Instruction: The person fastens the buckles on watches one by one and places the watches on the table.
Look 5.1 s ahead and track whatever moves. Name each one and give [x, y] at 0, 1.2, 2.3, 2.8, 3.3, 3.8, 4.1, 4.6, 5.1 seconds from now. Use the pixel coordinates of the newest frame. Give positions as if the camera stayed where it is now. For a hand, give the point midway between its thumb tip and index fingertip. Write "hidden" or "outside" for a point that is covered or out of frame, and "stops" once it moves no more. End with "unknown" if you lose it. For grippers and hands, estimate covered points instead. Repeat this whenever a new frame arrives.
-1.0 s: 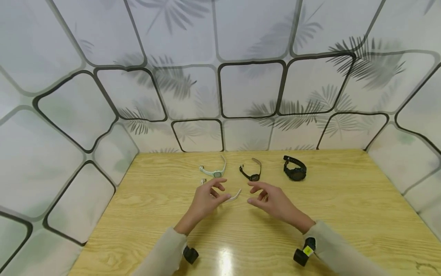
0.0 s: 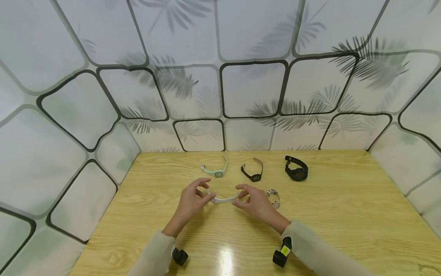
white wristwatch: [216, 200] [214, 201] [219, 203] [221, 203] [223, 203] [226, 203] [227, 202] [230, 203] [231, 200]
left hand: [214, 187] [211, 191] [215, 196] [216, 195] [216, 193] [219, 189] [222, 187] [223, 186] [222, 183]
right hand: [234, 194] [229, 198] [227, 195] [226, 193] [227, 191] [230, 186] [232, 183] [235, 180] [238, 175]

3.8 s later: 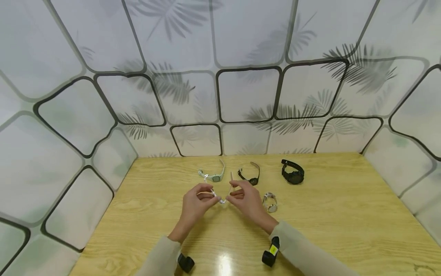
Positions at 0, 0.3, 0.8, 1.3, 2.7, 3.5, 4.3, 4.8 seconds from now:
white wristwatch: [223, 202] [225, 198] [227, 198] [227, 198] [229, 205] [231, 204] [233, 206] [234, 207]
left hand: [217, 193] [219, 191] [220, 189] [219, 186] [219, 186] [223, 186] [228, 191] [228, 191]
right hand: [228, 189] [229, 186] [232, 183] [235, 178] [237, 187] [234, 191] [232, 191] [231, 193]

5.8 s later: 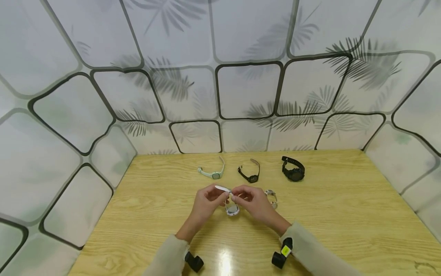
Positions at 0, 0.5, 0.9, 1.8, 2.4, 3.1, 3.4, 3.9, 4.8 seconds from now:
white wristwatch: [232, 206] [231, 207] [231, 208] [227, 195] [226, 197] [228, 198] stops
right hand: [231, 195] [231, 197] [231, 197] [233, 179] [225, 184] [230, 181] [231, 179] [233, 178] [234, 178]

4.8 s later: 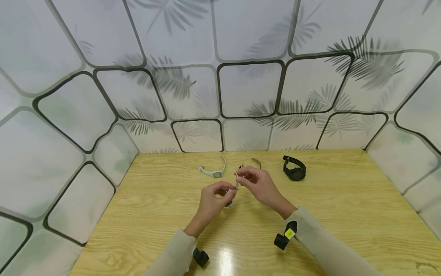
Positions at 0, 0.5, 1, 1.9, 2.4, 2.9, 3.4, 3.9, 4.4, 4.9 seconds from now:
right hand: [235, 176] [234, 180] [233, 181] [233, 182] [234, 185] stops

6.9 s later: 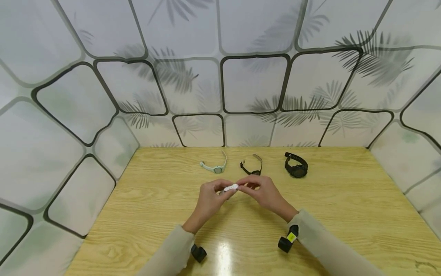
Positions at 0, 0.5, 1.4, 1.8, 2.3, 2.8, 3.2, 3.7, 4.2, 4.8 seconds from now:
white wristwatch: [231, 189] [232, 192] [231, 192] [232, 192] [233, 192] [232, 193] stops
left hand: [235, 188] [235, 188] [227, 193] [227, 193] [228, 193] stops

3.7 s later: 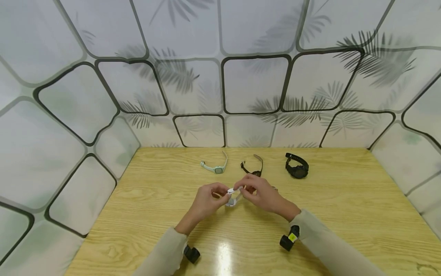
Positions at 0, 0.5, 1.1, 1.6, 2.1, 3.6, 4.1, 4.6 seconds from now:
white wristwatch: [233, 198] [232, 199] [234, 196] [234, 195] [232, 197] [229, 191] [228, 193] [222, 196]
left hand: [231, 193] [231, 193] [231, 192] [234, 189] [235, 188] [228, 190] [225, 193] [220, 193]
right hand: [236, 189] [235, 189] [238, 187] [237, 185] [237, 187] [232, 187] [230, 190] [224, 191]

